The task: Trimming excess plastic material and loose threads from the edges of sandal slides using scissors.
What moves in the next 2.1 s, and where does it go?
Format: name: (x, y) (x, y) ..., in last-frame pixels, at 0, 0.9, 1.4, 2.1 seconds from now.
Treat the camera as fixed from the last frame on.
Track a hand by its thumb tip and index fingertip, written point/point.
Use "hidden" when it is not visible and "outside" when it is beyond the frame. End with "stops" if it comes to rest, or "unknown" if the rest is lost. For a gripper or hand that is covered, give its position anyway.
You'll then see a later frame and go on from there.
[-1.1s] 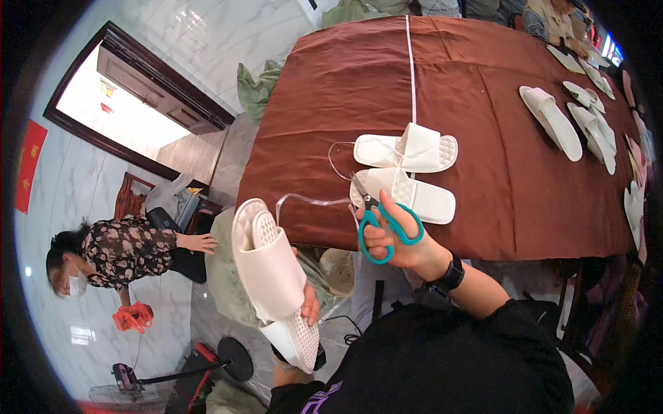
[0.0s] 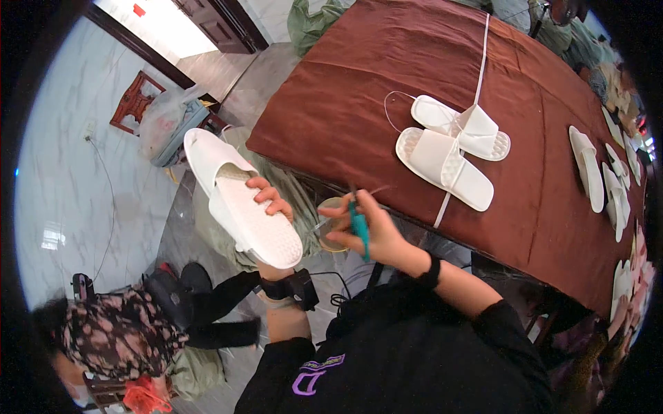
nested pair of white slides: (240, 202) (202, 297) (224, 278) (256, 241)
teal-handled scissors: (358, 220) (360, 209) (329, 205) (336, 223)
clear plastic strip: (327, 225) (338, 208) (320, 216) hidden
left hand: (235, 199)/(251, 165) (206, 300)/(201, 293) (221, 284)/(221, 273) (248, 254)/(243, 243)
right hand: (333, 235)/(345, 209) (340, 217)/(346, 200) (318, 211)/(321, 193) (320, 239)/(321, 214)

